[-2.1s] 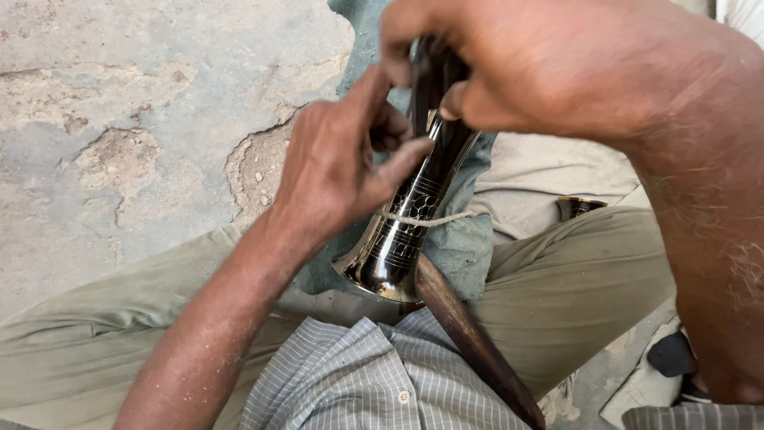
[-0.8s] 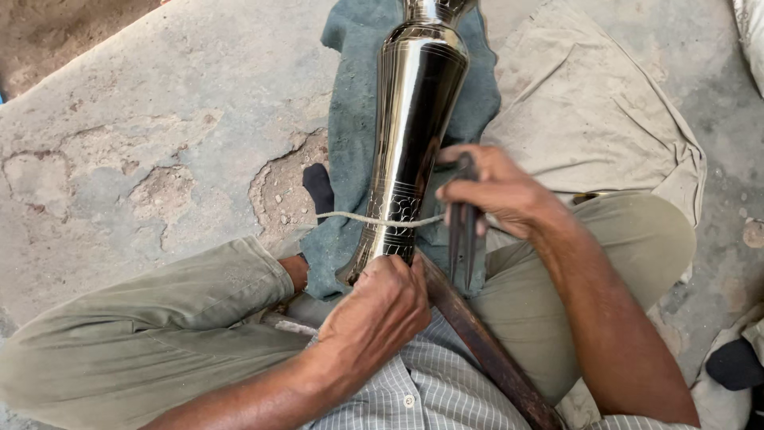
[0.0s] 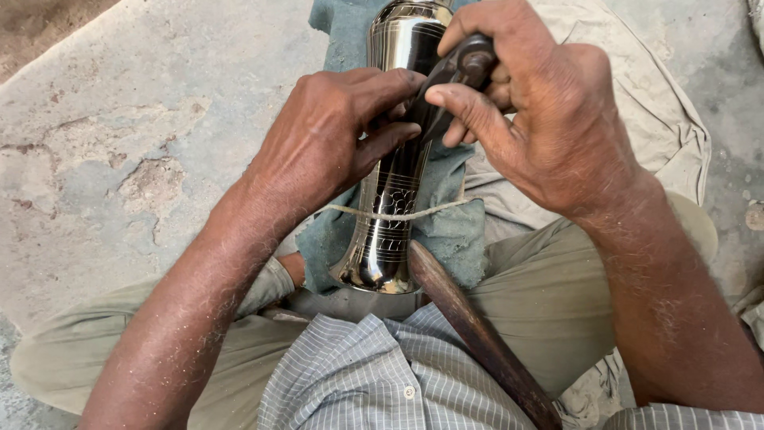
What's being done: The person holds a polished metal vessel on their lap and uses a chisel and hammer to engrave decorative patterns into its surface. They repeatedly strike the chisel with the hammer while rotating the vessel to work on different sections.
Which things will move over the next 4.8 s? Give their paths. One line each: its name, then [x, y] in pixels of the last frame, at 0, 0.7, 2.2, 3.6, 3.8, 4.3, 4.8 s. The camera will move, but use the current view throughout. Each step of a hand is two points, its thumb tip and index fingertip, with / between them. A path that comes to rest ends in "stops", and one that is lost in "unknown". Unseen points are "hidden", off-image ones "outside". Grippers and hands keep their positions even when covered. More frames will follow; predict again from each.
polished engraved metal vase: [400, 143] [401, 143] [402, 136] [399, 142] [399, 142] [407, 141] [409, 127]
dark metal divider compass: [451, 86] [459, 75] [482, 104] [402, 124] [414, 117] [422, 64] [501, 205]
dark wooden mallet stick: [482, 334] [482, 334] [533, 321] [479, 341] stops
left hand: [410, 130]/[419, 92] [413, 129]/[432, 85] [427, 130]/[445, 101] [394, 141]/[386, 116] [402, 147]/[396, 128] [411, 123]/[406, 104] [368, 287]/[379, 216]
right hand: [430, 95]/[448, 45] [444, 79]/[460, 31] [514, 304]/[542, 222] [438, 161]/[409, 133] [425, 125]/[380, 108] [415, 81]/[404, 23] [493, 176]/[493, 120]

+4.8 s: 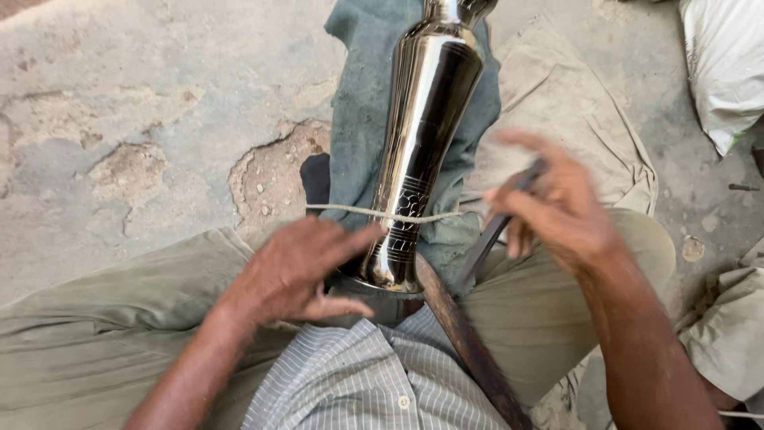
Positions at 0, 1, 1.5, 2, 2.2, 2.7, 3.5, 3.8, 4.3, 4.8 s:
polished engraved metal vase: [423, 137] [428, 151] [422, 154] [420, 154] [420, 154] [420, 154] [420, 154] [422, 155] [420, 150] [421, 169]
dark metal divider compass: [501, 217] [514, 105] [501, 95] [486, 146] [487, 142] [474, 111] [507, 162] [529, 129] [425, 142] [402, 114]
dark wooden mallet stick: [470, 346] [470, 346] [470, 346] [468, 343] [480, 345] [668, 156] [474, 347] stops
left hand: [369, 289]/[386, 219] [443, 155]/[448, 119] [432, 145]/[452, 107] [434, 153]/[458, 128] [436, 153]/[457, 124] [435, 145]/[454, 118] [448, 145]/[475, 141] [451, 136]/[470, 130] [428, 162]/[414, 156] [415, 162]/[399, 153]
right hand: [498, 190]/[498, 139] [513, 73]/[540, 64] [483, 76]/[522, 41] [445, 320]/[463, 276] [470, 348]/[482, 290] [606, 221]/[656, 125] [504, 184]/[547, 128] [518, 133]/[532, 98] [457, 172]/[446, 159] [429, 120]/[408, 97]

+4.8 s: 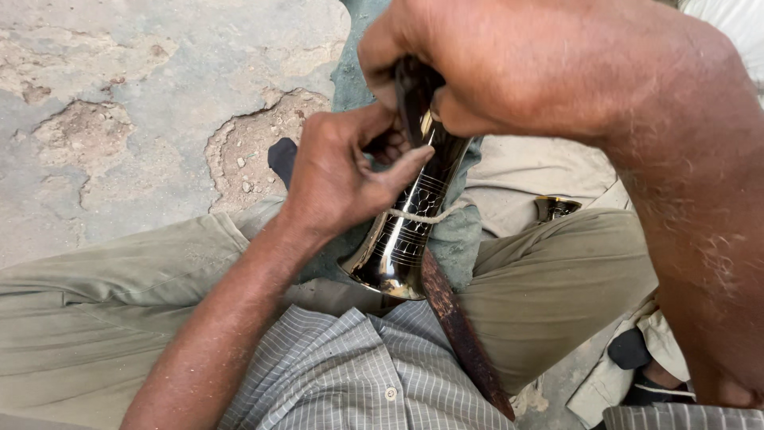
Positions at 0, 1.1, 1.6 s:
polished engraved metal vase: [430, 161] [421, 125] [444, 130]
dark metal divider compass: [415, 98] [461, 219] [603, 162]
left hand: [423, 152]/[406, 141] [379, 269]/[377, 277] [447, 291]/[455, 270]
right hand: [447, 109]/[425, 81] [451, 184]/[437, 154] [622, 148]/[642, 125]

